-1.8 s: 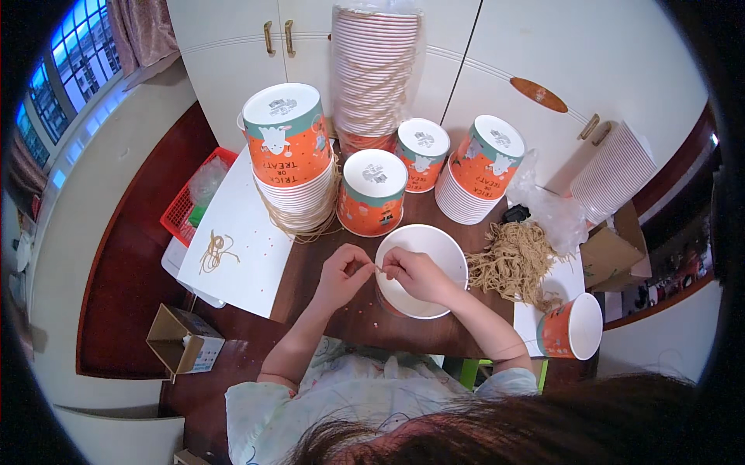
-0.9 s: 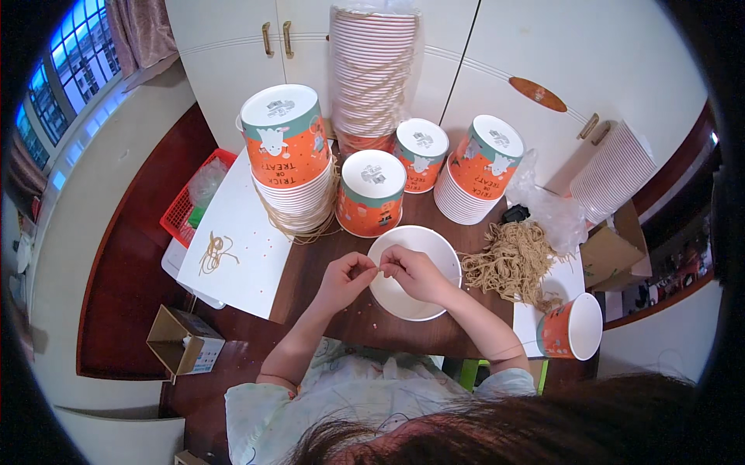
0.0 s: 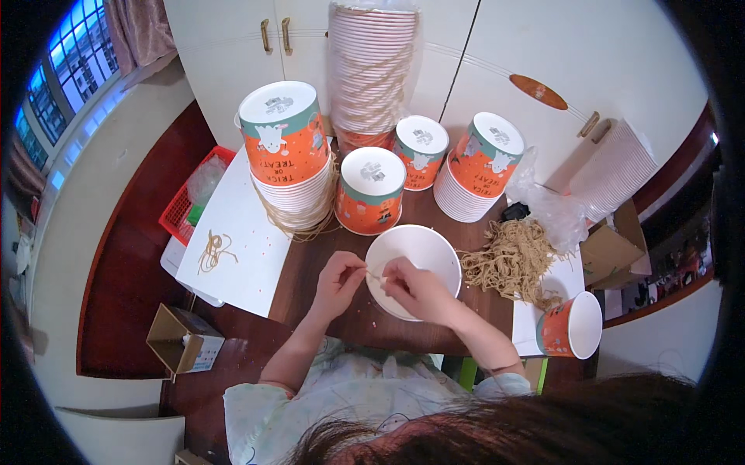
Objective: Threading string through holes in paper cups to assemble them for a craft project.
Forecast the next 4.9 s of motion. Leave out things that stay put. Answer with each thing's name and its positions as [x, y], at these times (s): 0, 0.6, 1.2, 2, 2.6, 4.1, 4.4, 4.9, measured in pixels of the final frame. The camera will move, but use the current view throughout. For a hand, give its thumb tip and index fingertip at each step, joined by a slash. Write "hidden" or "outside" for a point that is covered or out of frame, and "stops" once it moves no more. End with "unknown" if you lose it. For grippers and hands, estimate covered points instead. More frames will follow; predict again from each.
orange paper cup with white interior: [413, 272] [404, 273] [404, 273] [404, 273] [404, 273] [450, 240] [447, 241] [444, 244]
piece of tan twine: [375, 277] [364, 306] [370, 323] [357, 336] [369, 337] [415, 247] [409, 253] [408, 257]
left hand: [363, 269]/[361, 266] [357, 314]/[359, 309] [356, 312]/[357, 308] [361, 323]/[364, 322] [363, 305]/[364, 304] [403, 249]/[397, 243] [403, 254]/[398, 246] [403, 260]/[398, 252]
right hand: [388, 287]/[387, 280] [362, 340]/[354, 329] [356, 348]/[350, 340] [355, 362]/[355, 356] [390, 370]/[382, 362] [429, 249]/[431, 249] [418, 247]/[416, 246] [414, 255]/[413, 250]

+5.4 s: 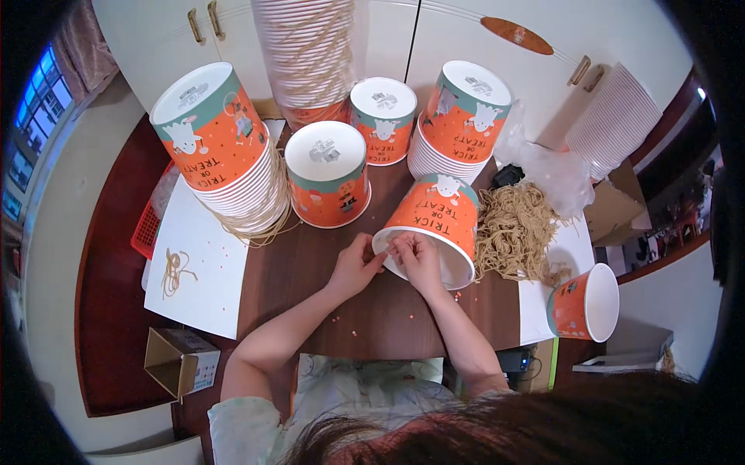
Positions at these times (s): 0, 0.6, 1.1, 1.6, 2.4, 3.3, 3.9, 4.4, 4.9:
orange paper cup with white interior: [430, 228] [428, 227] [431, 230] [437, 231] [436, 230] [427, 205] [438, 212] stops
piece of tan twine: [388, 251] [386, 252] [387, 257] [384, 250] [380, 257] [382, 253] [416, 226] [417, 210] [415, 217]
left hand: [384, 254]/[375, 245] [382, 255]/[375, 246] [383, 258]/[376, 247] [375, 249]/[379, 237] [378, 258]/[382, 251] [371, 251]/[375, 249] [387, 213]/[395, 211] [407, 221]/[407, 215] [404, 222]/[406, 220]
right hand: [396, 239]/[394, 242] [397, 242]/[398, 245] [393, 246]/[396, 246] [391, 248]/[393, 244] [390, 254]/[392, 248] [406, 259]/[401, 242] [428, 230]/[431, 215] [432, 213]/[429, 207] [423, 221]/[420, 204]

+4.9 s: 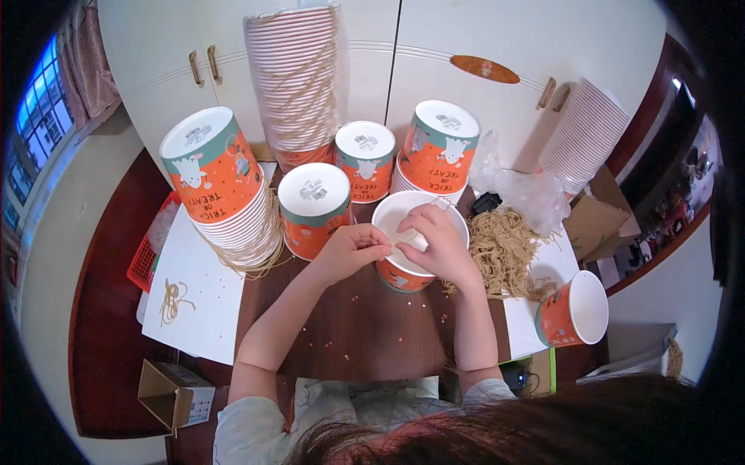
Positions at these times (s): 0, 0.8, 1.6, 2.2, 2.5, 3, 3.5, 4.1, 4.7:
piece of tan twine: [396, 244] [392, 238] [379, 249] [384, 250] stops
left hand: [387, 249]/[388, 247] [382, 243]/[380, 240] [376, 246]/[370, 235] [372, 258]/[371, 251] [378, 251]/[382, 242] stops
right hand: [403, 247]/[400, 232] [408, 245]/[409, 240] [386, 253]/[389, 237] [390, 248]/[398, 232] [392, 246]/[399, 230] [392, 247]/[399, 231] [392, 249]/[400, 233] [389, 256]/[395, 243] [393, 246]/[396, 242]

